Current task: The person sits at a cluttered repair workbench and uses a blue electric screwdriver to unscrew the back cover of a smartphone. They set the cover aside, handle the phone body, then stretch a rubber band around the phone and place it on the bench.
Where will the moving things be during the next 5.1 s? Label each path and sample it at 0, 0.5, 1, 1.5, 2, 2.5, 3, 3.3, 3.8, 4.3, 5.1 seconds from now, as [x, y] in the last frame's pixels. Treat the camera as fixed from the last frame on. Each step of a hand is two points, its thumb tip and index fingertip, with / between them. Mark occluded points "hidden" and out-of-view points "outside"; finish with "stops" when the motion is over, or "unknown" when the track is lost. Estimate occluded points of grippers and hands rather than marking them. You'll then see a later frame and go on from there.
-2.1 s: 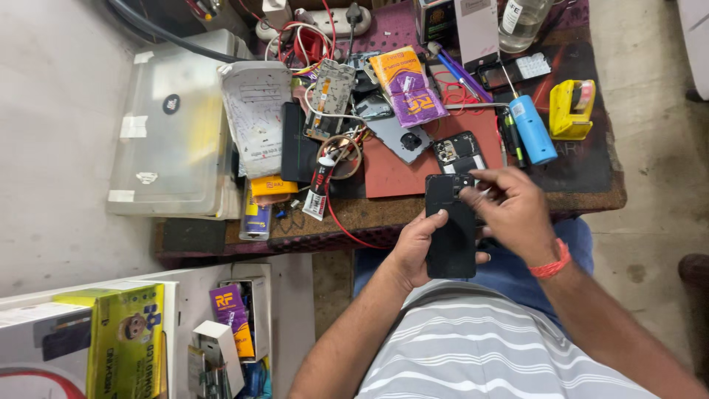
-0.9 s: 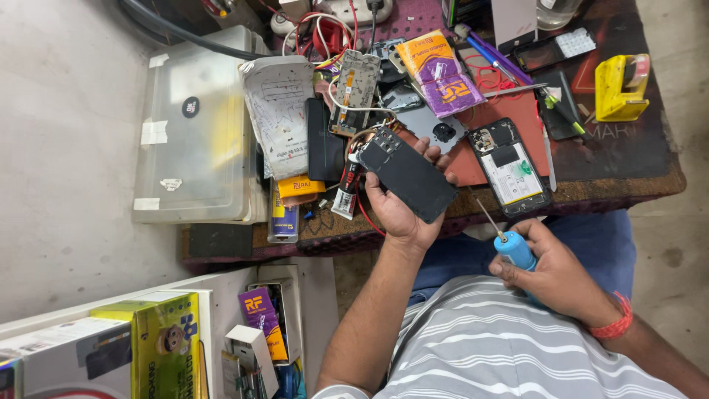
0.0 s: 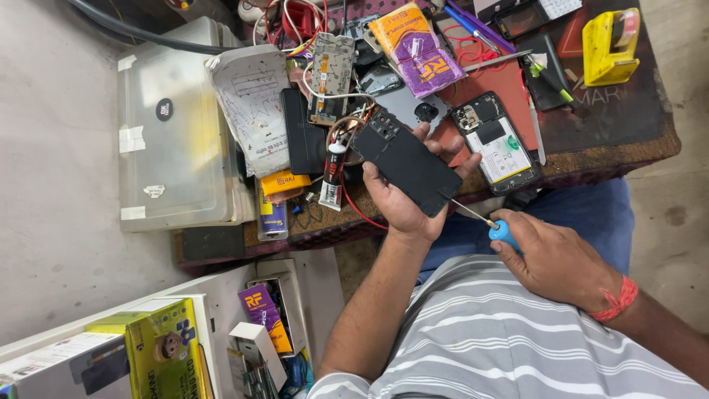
black phone back cover: [407, 162] [398, 162] [395, 162] [393, 162] [396, 167] [401, 171] [406, 181] [406, 180] [419, 173] [477, 167] [463, 136]
blue electric screwdriver: [508, 237] [508, 227] [495, 248] [503, 232] [471, 240] [470, 236] [470, 243] [469, 236] [497, 219] [568, 169] [526, 223]
left hand: [364, 159]/[424, 126] [354, 164]/[412, 125] [353, 168]/[407, 129] [350, 170]/[401, 130] [356, 181]/[405, 144] [360, 185]/[405, 147] [347, 194]/[412, 163] [347, 198]/[413, 167] [373, 183]/[424, 151] [429, 162]/[462, 137] [417, 147]/[446, 126]
right hand: [496, 245]/[500, 215] [492, 238]/[495, 208] [487, 254]/[481, 222] [483, 242]/[489, 210] [463, 251]/[460, 218] [457, 247]/[459, 211] [456, 253]/[456, 218] [451, 247]/[462, 210] [467, 196]/[472, 181] [536, 159]/[559, 127] [508, 228]/[513, 204]

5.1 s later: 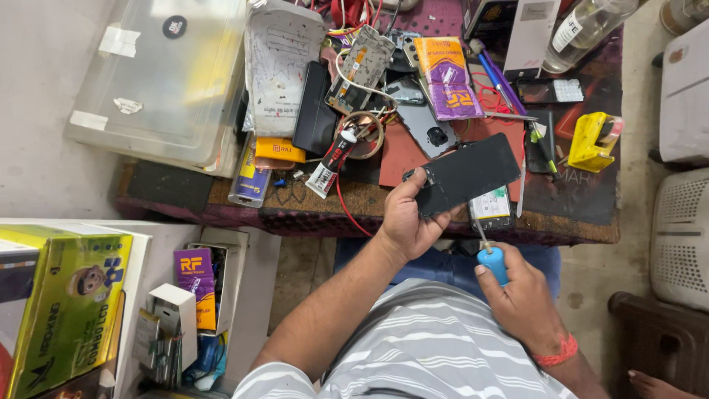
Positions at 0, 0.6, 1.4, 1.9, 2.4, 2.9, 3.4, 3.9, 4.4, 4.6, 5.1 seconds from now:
black phone back cover: [462, 175] [467, 172] [469, 175] [451, 179] [439, 184] [452, 193] [450, 193] [453, 198] [461, 199] [461, 197] [466, 203]
blue electric screwdriver: [495, 267] [495, 266] [487, 270] [464, 287] [466, 278] [465, 294] [462, 285] [462, 282] [462, 274] [460, 277] [466, 271]
left hand: [419, 171]/[449, 162] [423, 167]/[455, 163] [412, 162]/[446, 157] [355, 180]/[417, 180] [348, 182]/[408, 178] [359, 190]/[421, 193] [355, 193]/[416, 195] [361, 193]/[424, 195] [370, 193]/[436, 196] [370, 194]/[435, 193] [385, 196]/[447, 202]
right hand: [477, 268]/[485, 248] [479, 271]/[486, 250] [466, 275]/[473, 255] [453, 290]/[461, 266] [451, 287]/[459, 263] [459, 295]/[469, 271] [446, 294]/[456, 269] [446, 291]/[456, 268] [444, 282]/[455, 256] [445, 284]/[456, 258] [450, 276]/[462, 251]

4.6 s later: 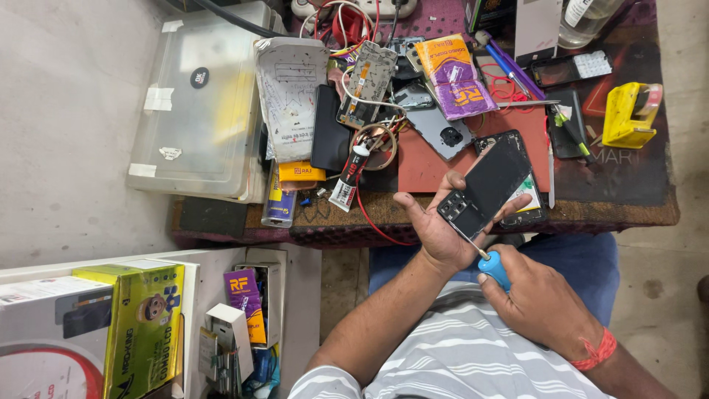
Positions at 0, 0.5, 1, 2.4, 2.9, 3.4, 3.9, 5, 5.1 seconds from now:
black phone back cover: [484, 188] [491, 194] [495, 198] [499, 207] stops
blue electric screwdriver: [496, 270] [501, 263] [495, 270] [510, 261] [517, 254] [508, 262] [514, 260] [502, 270] [505, 266]
left hand: [390, 198]/[457, 188] [406, 198]/[471, 196] [402, 197]/[491, 170] [409, 183]/[506, 174] [406, 181]/[502, 174] [409, 180]/[504, 173] [408, 181]/[504, 169] [406, 184]/[505, 175] [401, 187]/[504, 175]
right hand: [480, 279]/[490, 251] [484, 270]/[495, 243] [485, 275]/[499, 255] [499, 264]/[509, 238] [499, 263]/[511, 240] [498, 265]/[508, 241] [497, 265]/[510, 240] [490, 273]/[499, 248] [491, 273]/[497, 248]

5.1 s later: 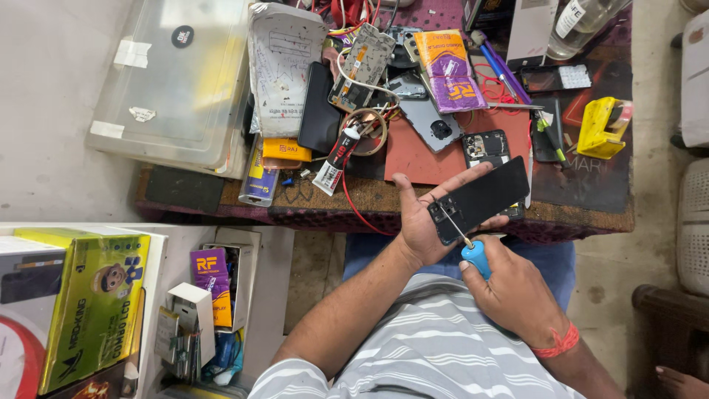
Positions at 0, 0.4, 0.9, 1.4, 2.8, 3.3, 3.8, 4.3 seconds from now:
black phone back cover: [479, 199] [474, 194] [472, 194] [474, 195] [447, 139] stops
blue electric screwdriver: [479, 260] [487, 281] [483, 281] [482, 282] [485, 265] [480, 268] [500, 283] [499, 289]
left hand: [386, 174]/[487, 171] [385, 167]/[485, 162] [389, 165]/[482, 159] [393, 165]/[485, 162] [467, 181]/[478, 186] [443, 151]/[453, 162] [398, 153]/[407, 153] [462, 174]/[469, 183]
right hand: [465, 266]/[472, 243] [470, 261]/[456, 256] [466, 261]/[454, 260] [467, 259]/[453, 256] [485, 238]/[462, 230] [474, 242]/[453, 243] [499, 252]/[471, 251] [495, 267]/[472, 261]

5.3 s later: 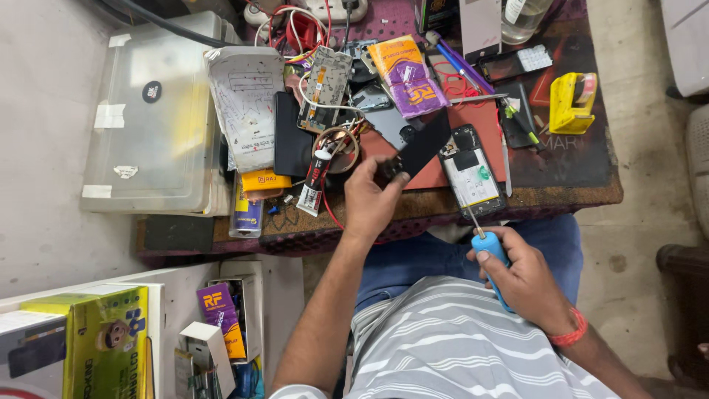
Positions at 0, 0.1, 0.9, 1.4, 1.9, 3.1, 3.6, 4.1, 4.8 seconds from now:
black phone back cover: [419, 150] [436, 176] [435, 185] [435, 183] [428, 182] [397, 164] [399, 159] [398, 158] [404, 161]
blue electric screwdriver: [495, 266] [475, 249] [464, 264] [468, 267] [495, 251] [470, 234] [473, 228] [476, 226] [459, 234]
left hand: [410, 175]/[395, 161] [405, 185]/[410, 180] [395, 205]/[410, 198] [392, 203]/[407, 192] [385, 202]/[400, 190] [387, 172]/[410, 162] [390, 167]/[411, 160] [391, 167]/[411, 161] [395, 169]/[416, 164]
right hand: [482, 254]/[478, 236] [464, 253]/[465, 230] [455, 265]/[461, 244] [454, 276]/[460, 252] [479, 254]/[484, 234] [456, 237]/[461, 218] [463, 229]/[468, 207] [463, 230]/[469, 209] [449, 238]/[453, 214]

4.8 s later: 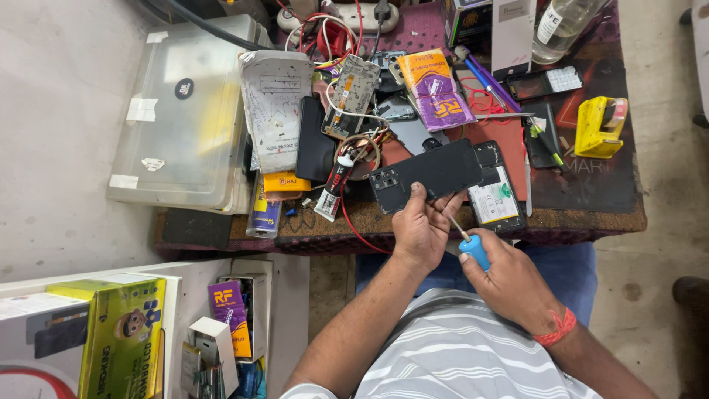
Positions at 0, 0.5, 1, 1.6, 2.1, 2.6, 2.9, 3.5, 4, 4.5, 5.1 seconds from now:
black phone back cover: [425, 175] [422, 173] [421, 175] [425, 174] [423, 175] [424, 175] [424, 174] [440, 189] [403, 174] stops
blue electric screwdriver: [476, 253] [496, 248] [491, 248] [492, 253] [502, 248] [501, 248] [502, 249] [500, 235] [473, 268] [473, 267] [481, 265]
left hand: [415, 182]/[437, 178] [410, 181]/[432, 174] [410, 183]/[432, 176] [413, 182]/[435, 177] [412, 182]/[432, 175] [412, 181]/[434, 177] [411, 180]/[433, 178] [434, 193]/[462, 178] [360, 168]/[424, 160] stops
right hand: [466, 256]/[471, 232] [485, 248]/[491, 226] [480, 251]/[485, 230] [480, 256]/[485, 234] [490, 250]/[495, 230] [489, 250]/[495, 229] [490, 251]/[495, 231] [478, 212]/[493, 191] [464, 267]/[463, 252] [459, 277]/[460, 255] [470, 268]/[472, 245]

